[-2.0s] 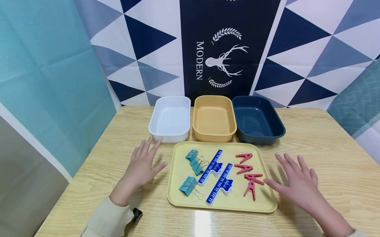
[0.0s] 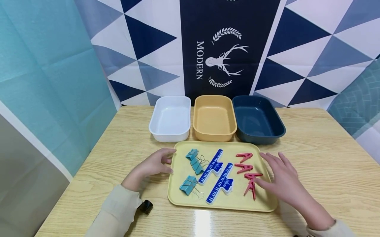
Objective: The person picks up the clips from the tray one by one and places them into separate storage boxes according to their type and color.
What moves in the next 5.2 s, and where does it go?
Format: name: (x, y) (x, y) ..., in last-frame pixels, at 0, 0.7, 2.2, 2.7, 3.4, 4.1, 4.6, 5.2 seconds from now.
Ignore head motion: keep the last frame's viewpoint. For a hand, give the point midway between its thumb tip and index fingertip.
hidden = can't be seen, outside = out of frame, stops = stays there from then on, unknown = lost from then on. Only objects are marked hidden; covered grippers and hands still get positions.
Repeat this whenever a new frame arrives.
right hand: (264, 167) (254, 165) (234, 160) (229, 159) (223, 157) (216, 156) (211, 155) (208, 156)

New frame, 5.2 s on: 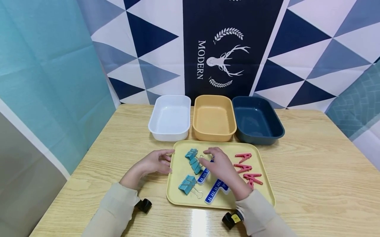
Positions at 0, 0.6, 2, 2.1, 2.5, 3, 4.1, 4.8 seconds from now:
teal binder clip: (196, 166) (197, 165) (202, 158) (202, 158) (202, 156) (200, 154) (197, 147) (197, 143)
right hand: (208, 156) (205, 159) (209, 147) (209, 146) (209, 145) (209, 142) (210, 138) (211, 134)

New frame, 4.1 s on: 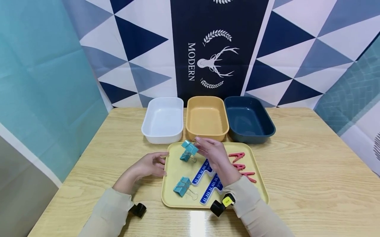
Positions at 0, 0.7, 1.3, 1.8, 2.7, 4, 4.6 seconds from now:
teal binder clip: (190, 147) (190, 144) (188, 141) (186, 138) (181, 133) (177, 126) (174, 124)
right hand: (202, 138) (203, 135) (201, 133) (199, 131) (194, 127) (190, 120) (186, 118)

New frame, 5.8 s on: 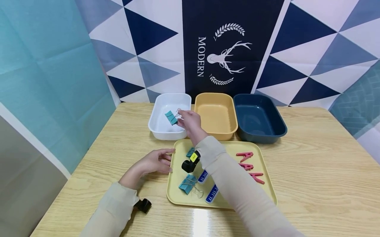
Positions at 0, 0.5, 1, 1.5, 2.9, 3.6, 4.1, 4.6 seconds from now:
teal binder clip: (172, 118) (167, 130) stops
right hand: (185, 111) (185, 113) (189, 113) (191, 116) (198, 132) (200, 138) (198, 148) (198, 152)

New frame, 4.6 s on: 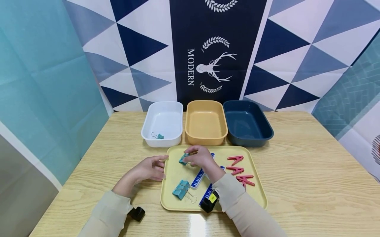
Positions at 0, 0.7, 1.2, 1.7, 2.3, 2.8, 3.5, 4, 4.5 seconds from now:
teal binder clip: (184, 159) (183, 158) (181, 155) (177, 150) (175, 144) (174, 140) (174, 135) (172, 132) (170, 130)
right hand: (190, 156) (191, 155) (189, 152) (186, 146) (184, 141) (184, 137) (183, 133) (181, 129) (179, 127)

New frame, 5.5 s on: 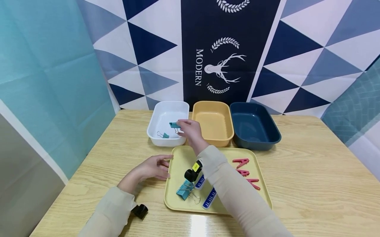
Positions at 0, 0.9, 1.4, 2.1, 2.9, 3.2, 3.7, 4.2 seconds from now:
right hand: (183, 122) (183, 118) (184, 117) (184, 121) (189, 127) (189, 130) (190, 134) (191, 138)

